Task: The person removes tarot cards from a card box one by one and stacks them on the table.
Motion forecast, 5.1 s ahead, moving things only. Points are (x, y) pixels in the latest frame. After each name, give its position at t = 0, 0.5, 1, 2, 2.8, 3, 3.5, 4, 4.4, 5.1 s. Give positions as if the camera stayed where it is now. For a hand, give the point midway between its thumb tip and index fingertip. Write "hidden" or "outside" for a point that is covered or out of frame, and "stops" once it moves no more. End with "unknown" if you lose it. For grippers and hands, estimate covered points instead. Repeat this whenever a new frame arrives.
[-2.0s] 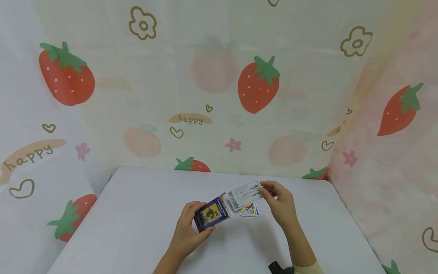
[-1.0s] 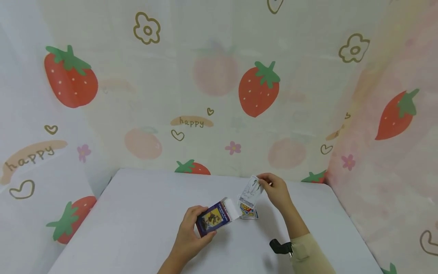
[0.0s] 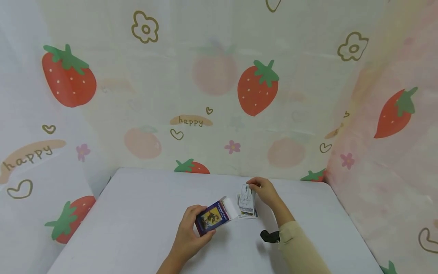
white card with gray print: (246, 198) (245, 201) (248, 202) (250, 205) (258, 199) stops
right hand: (244, 181) (242, 185) (242, 186) (241, 188) (243, 186) (242, 188) (236, 193) (224, 203) stops

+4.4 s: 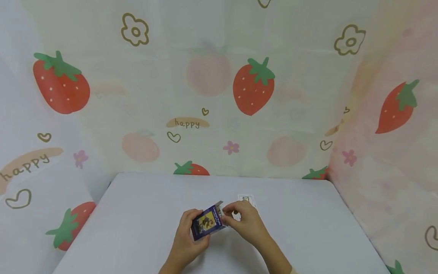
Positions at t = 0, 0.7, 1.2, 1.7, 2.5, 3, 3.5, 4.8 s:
white card with yellow stripes: hidden (221, 211) (225, 212) (229, 209) (237, 203) (248, 200) (250, 197) (246, 204)
right hand: (220, 209) (223, 207) (228, 202) (234, 198) (248, 188) (255, 184) (250, 179) (242, 186)

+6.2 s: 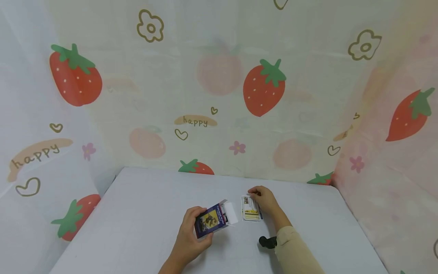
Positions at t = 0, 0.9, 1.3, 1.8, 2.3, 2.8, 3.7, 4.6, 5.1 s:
white card with yellow stripes: (251, 208) (259, 203) stops
right hand: (246, 190) (248, 181) (247, 186) (242, 194) (233, 200) (227, 207) (223, 212) (226, 210) (234, 205)

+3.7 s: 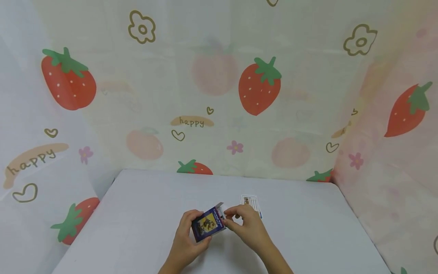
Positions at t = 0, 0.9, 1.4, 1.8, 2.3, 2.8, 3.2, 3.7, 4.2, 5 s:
colorful illustrated card: hidden (223, 213) (227, 213) (232, 210) (241, 206) (252, 200) (254, 195) (253, 195) (254, 197) (253, 201)
right hand: (221, 212) (224, 210) (231, 205) (241, 198) (250, 194) (259, 187) (260, 180) (255, 178) (253, 179) (252, 182)

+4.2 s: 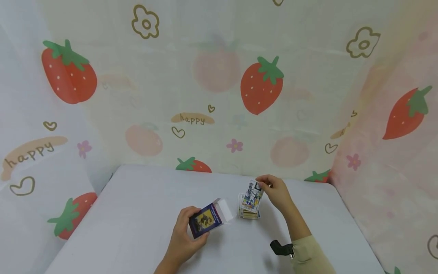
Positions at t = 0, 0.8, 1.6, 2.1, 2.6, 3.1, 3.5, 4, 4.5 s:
colorful illustrated card: (253, 196) (252, 199) (251, 203) (250, 205) stops
right hand: (253, 178) (251, 181) (248, 184) (246, 187) (245, 189) (244, 191) (244, 190) (247, 188) (249, 194)

